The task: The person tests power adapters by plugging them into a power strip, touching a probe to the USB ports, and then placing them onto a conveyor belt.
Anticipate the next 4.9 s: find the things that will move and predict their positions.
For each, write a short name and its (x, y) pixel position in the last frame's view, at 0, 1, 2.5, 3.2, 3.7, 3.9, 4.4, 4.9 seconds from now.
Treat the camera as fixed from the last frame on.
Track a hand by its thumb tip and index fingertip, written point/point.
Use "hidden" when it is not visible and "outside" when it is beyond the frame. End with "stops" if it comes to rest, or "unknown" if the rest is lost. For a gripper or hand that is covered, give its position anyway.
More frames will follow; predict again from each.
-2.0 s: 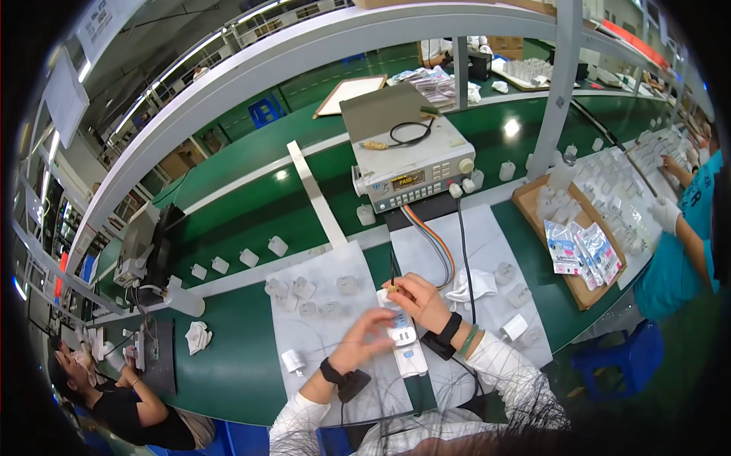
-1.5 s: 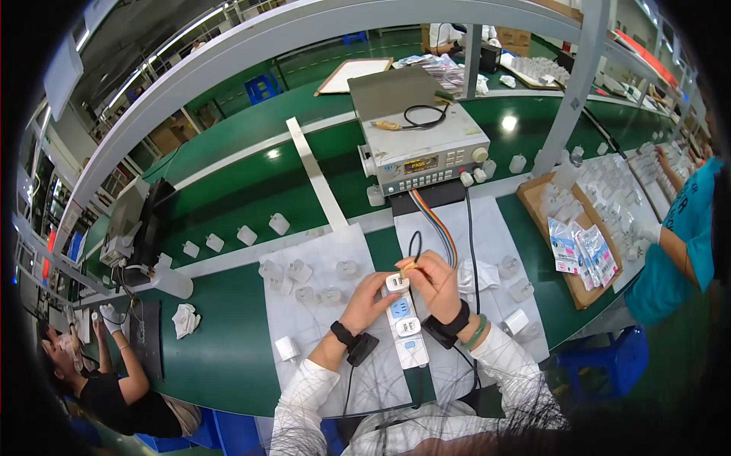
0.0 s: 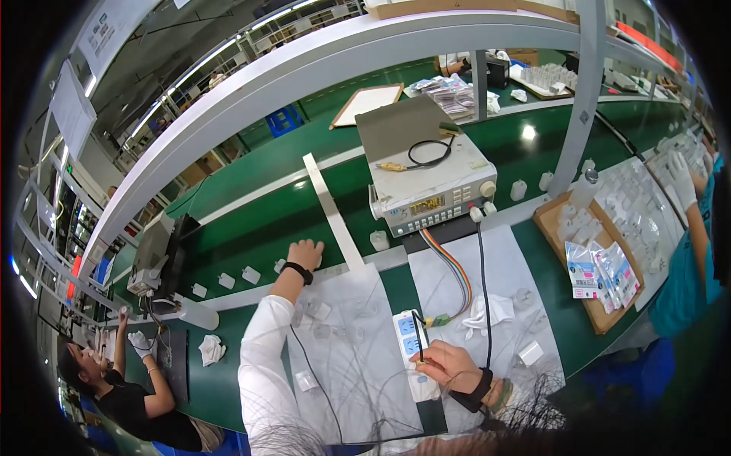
test probe with yellow tip and black cable: (421, 361) (427, 356) (409, 319) (409, 311) (409, 315) (421, 309) (425, 358) (426, 361)
white USB power adapter: (403, 322) (403, 322) (403, 322) (403, 322) (403, 322) (406, 319) (394, 312) (375, 240)
white USB power adapter: (280, 266) (280, 266) hidden (412, 352) (418, 362) stops
left hand: (317, 257)/(317, 250) (412, 355)/(410, 331) (319, 260)/(320, 255) (417, 366)/(413, 343) (411, 341)/(405, 314) (412, 331)/(410, 308) (404, 319)/(399, 296) (365, 236)/(367, 227)
right hand: (417, 369)/(416, 358) (423, 363)/(420, 352) (406, 326)/(408, 314) (407, 319)/(407, 308) (408, 320)/(409, 309) (417, 319)/(415, 310) (423, 363)/(422, 353) (421, 371)/(417, 358)

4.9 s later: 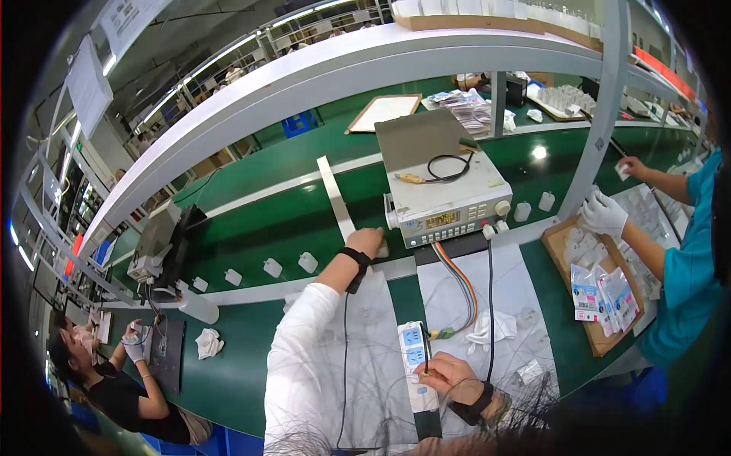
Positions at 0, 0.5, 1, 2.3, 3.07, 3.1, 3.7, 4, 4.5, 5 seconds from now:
test probe with yellow tip and black cable: (426, 372) (426, 368) (425, 366) (419, 324) (413, 331) (415, 330) (415, 322) (414, 325) (433, 333) (429, 370)
white USB power adapter: (418, 375) (418, 375) (418, 375) (368, 276) (390, 254) stops
white USB power adapter: (307, 262) (327, 249) (406, 323) (406, 332) (406, 332) (406, 332) (406, 332) (406, 332) (412, 328) (392, 287)
white USB power adapter: (272, 268) (272, 268) (272, 268) (272, 268) (310, 250) (311, 250) (419, 371) stops
left hand: (371, 243)/(374, 234) (317, 257)/(317, 247) (406, 333)/(405, 311) (382, 288)/(382, 260) (302, 256)/(301, 252) (306, 252)/(306, 246) (419, 377)/(418, 354) (410, 365)/(411, 338) (414, 340)/(412, 320) (397, 303)/(394, 278)
right hand: (420, 381)/(417, 368) (418, 380)/(417, 368) (420, 376)/(418, 364) (415, 330)/(415, 320) (409, 337)/(409, 326) (412, 336)/(412, 325) (412, 331)/(413, 319) (411, 332)/(414, 320) (427, 340)/(428, 334) (425, 376)/(426, 364)

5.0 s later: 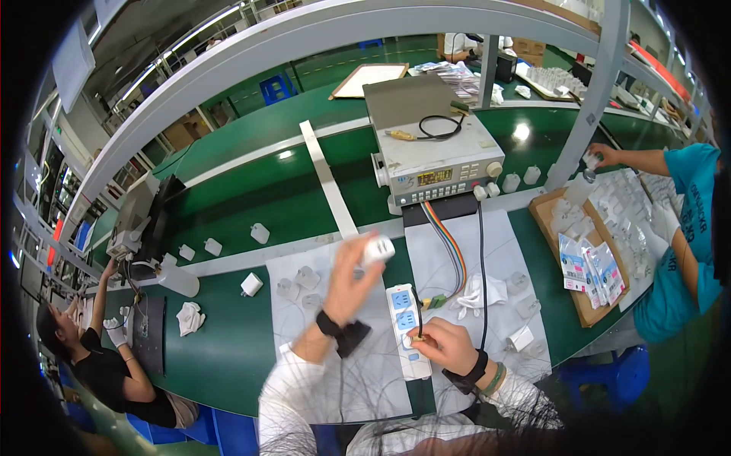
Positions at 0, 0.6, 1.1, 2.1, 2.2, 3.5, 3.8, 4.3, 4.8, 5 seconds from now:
test probe with yellow tip and black cable: (418, 339) (411, 344) (413, 337) (428, 332) (423, 298) (404, 293) (404, 293) (402, 284) (399, 290) (408, 287)
white USB power adapter: (378, 250) (375, 204) (375, 204) (375, 204) (375, 204) hidden hidden hidden hidden hidden
white USB power adapter: (410, 341) (410, 341) (410, 341) (410, 341) (410, 340) (382, 208) stops
white USB power adapter: (259, 234) (259, 234) (259, 234) (259, 234) (259, 234) hidden (320, 214) (404, 329) (410, 340) (410, 340)
white USB power adapter: hidden hidden (392, 277) (396, 296) stops
left hand: (382, 269)/(379, 243) (367, 238)/(364, 227) (392, 292)/(384, 269) (410, 350)/(414, 326) (413, 351)/(418, 328) (315, 220)/(313, 219) (306, 228)/(309, 214) (405, 342)/(401, 317) (395, 318)/(389, 292) (402, 309)/(397, 285)
right hand: (414, 345)/(414, 333) (409, 352)/(409, 338) (409, 346)/(406, 332) (420, 333)/(417, 323) (420, 309)/(417, 302) (399, 302)/(402, 292) (395, 304)/(398, 294) (399, 294)/(400, 283) (397, 298)/(400, 288) (405, 292)/(405, 285)

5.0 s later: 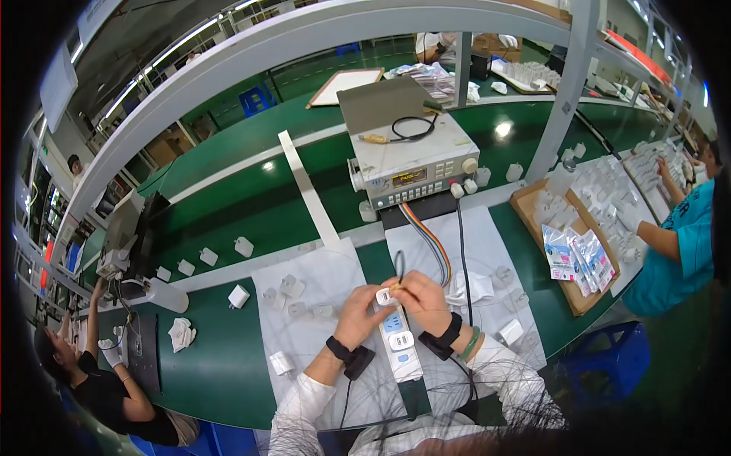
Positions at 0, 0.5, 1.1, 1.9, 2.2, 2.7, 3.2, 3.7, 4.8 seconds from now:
test probe with yellow tip and black cable: (395, 287) (407, 336) (407, 343) (408, 334) (412, 329) (405, 324) (414, 331) (416, 337) (417, 339)
white USB power adapter: (386, 296) (386, 296) (354, 220) (372, 214) (372, 214) (372, 214) hidden hidden hidden
white USB power adapter: (243, 246) (243, 246) (243, 246) (371, 271) (398, 294) (388, 298) stops
left hand: (392, 310)/(385, 287) (389, 308)/(386, 285) (342, 218)/(345, 211) (370, 285)/(364, 261) (394, 304)/(389, 282) (393, 336)/(394, 311) (407, 348)/(409, 321) (409, 353)/(413, 326) (409, 357)/(412, 330)
right hand: (392, 293)/(392, 286) (404, 345)/(403, 334) (402, 352)/(399, 338) (403, 344)/(399, 330) (401, 343)/(399, 330) (401, 335)/(399, 321) (407, 343)/(405, 330) (409, 350)/(404, 336) (409, 352)/(405, 337)

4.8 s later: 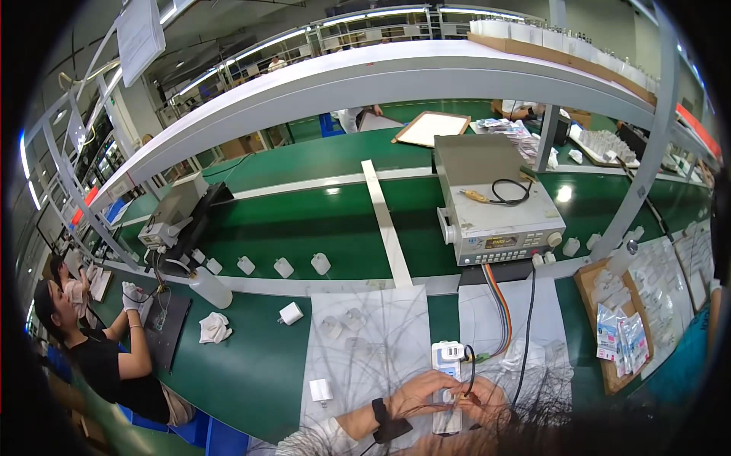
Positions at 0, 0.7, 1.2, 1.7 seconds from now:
test probe with yellow tip and black cable: (464, 394) (464, 391) (466, 394) (493, 365)
right hand: (453, 405)/(453, 391) (454, 400)/(454, 388) (457, 403)/(456, 390) (480, 373)/(479, 366)

